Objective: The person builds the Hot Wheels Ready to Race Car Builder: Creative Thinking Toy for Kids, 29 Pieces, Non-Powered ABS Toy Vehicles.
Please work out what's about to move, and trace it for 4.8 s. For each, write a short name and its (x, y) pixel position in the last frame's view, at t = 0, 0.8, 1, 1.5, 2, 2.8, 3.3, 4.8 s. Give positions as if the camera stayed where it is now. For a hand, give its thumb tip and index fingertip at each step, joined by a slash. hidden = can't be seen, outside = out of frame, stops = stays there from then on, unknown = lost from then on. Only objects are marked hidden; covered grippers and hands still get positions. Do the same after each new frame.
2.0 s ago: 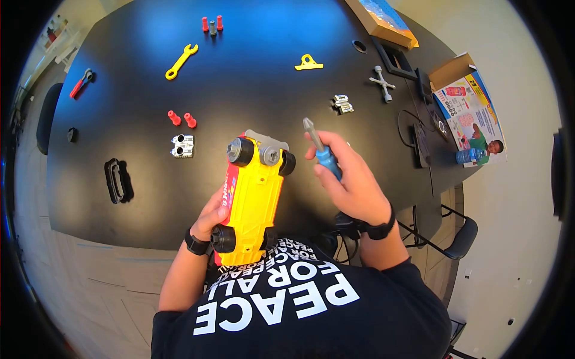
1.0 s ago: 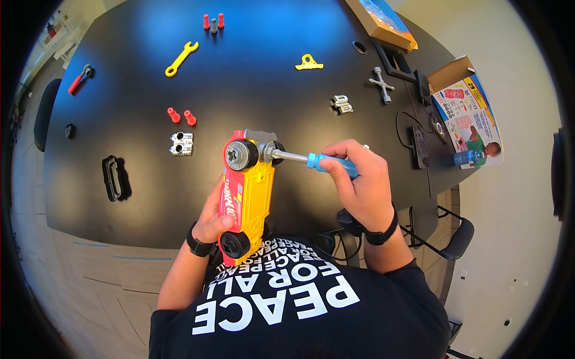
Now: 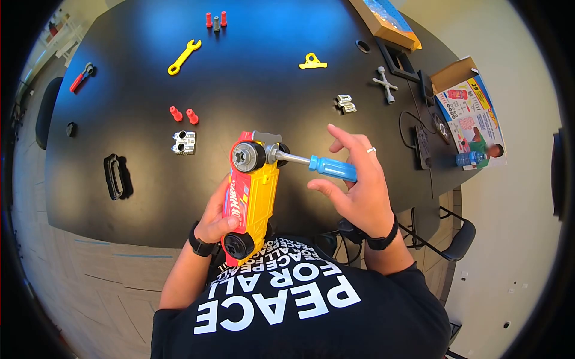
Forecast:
red and yellow toy car: (251, 198) (252, 202) (255, 207) (256, 176) (254, 175) (248, 184) stops
blue-handled screwdriver: (316, 164) (322, 180) (332, 187) (348, 166) (347, 168) (341, 174) (333, 174) (310, 140)
silver engine piece with two holes: (183, 143) (183, 143) (183, 143) (183, 143) (183, 143) (183, 141) (222, 180) (218, 193)
red plastic screw: (176, 113) (176, 113) (176, 113) (176, 113) (176, 113) (176, 113) (176, 113) (218, 168)
left hand: (236, 219)/(248, 162) (234, 230)/(249, 168) (244, 247)/(254, 178) (247, 203)/(251, 143) (253, 194)/(271, 148) (180, 151)/(181, 124) (218, 194)/(223, 161) (210, 174)/(210, 166)
right hand: (315, 172)/(328, 132) (314, 189)/(325, 166) (326, 196)/(342, 178) (340, 173)/(347, 164) (339, 172)/(343, 166) (333, 177)/(339, 171) (324, 179)/(330, 170) (312, 153)/(323, 129)

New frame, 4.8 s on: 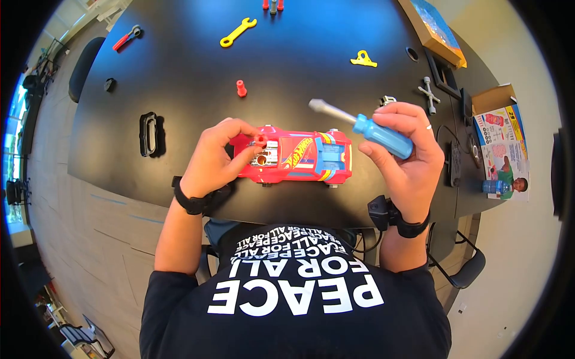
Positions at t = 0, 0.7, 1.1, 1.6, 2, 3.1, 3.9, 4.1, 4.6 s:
red and yellow toy car: (291, 156) (291, 156) (291, 156) (291, 156) (291, 156) (285, 171) (297, 171) stops
blue-handled screwdriver: (363, 126) (268, 129) (257, 136) (264, 138) (267, 133) (318, 145) (342, 168) (346, 168) (352, 157)
silver engine piece with two holes: (264, 154) (264, 154) (264, 154) (264, 154) (264, 154) (262, 160) (276, 157) stops
red plastic screw: (261, 141) (262, 146) hidden hidden hidden hidden (275, 148) stops
red plastic screw: (241, 88) (241, 88) (241, 88) (241, 88) (241, 88) (241, 88) (240, 106) (239, 111) (239, 130)
left hand: (252, 145)/(254, 136) (262, 152)/(262, 131) (260, 145)/(260, 133) (258, 144)/(265, 129) (261, 147)/(269, 134) (265, 147)/(273, 136) (241, 93)/(247, 84) (228, 96)/(227, 95) (246, 134)/(244, 119)
right hand: (362, 139)/(377, 118) (279, 131)/(262, 103) (245, 166)/(254, 119) (265, 140)/(270, 116) (267, 140)/(273, 118) (336, 143)/(335, 132) (359, 164)/(358, 157) (362, 164)/(360, 157) (366, 153)/(371, 141)

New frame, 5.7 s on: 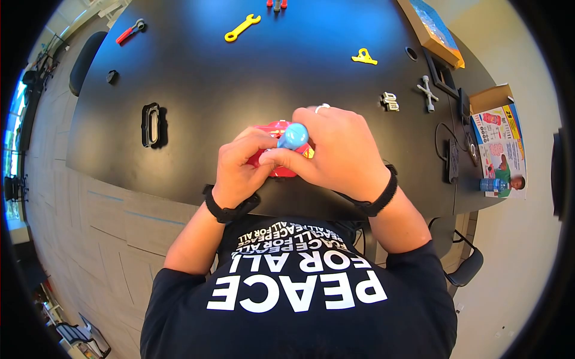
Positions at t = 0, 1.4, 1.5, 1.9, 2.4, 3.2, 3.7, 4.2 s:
red and yellow toy car: (289, 153) (289, 153) (289, 153) (289, 153) (289, 153) (316, 149) (321, 144) (323, 142)
blue-handled screwdriver: (293, 137) (288, 139) (279, 148) (278, 143) (294, 140) (399, 102) (352, 150) (355, 152)
silver twin-pipe engine piece: (390, 101) (390, 101) (390, 101) (390, 101) (390, 101) (389, 101) (338, 154) (338, 150)
left hand: (276, 154)/(277, 141) (280, 158)/(282, 140) (279, 159)/(281, 143) (274, 158)/(276, 149) (282, 156)/(278, 144) (295, 172)/(294, 132) (296, 171)/(296, 132) (297, 164)/(297, 125)
right hand: (284, 148)/(298, 128) (265, 154)/(279, 115) (268, 165)/(272, 127) (268, 155)/(266, 133) (270, 140)/(283, 130) (394, 104)/(392, 96) (347, 154)/(351, 145) (344, 154)/(348, 145)

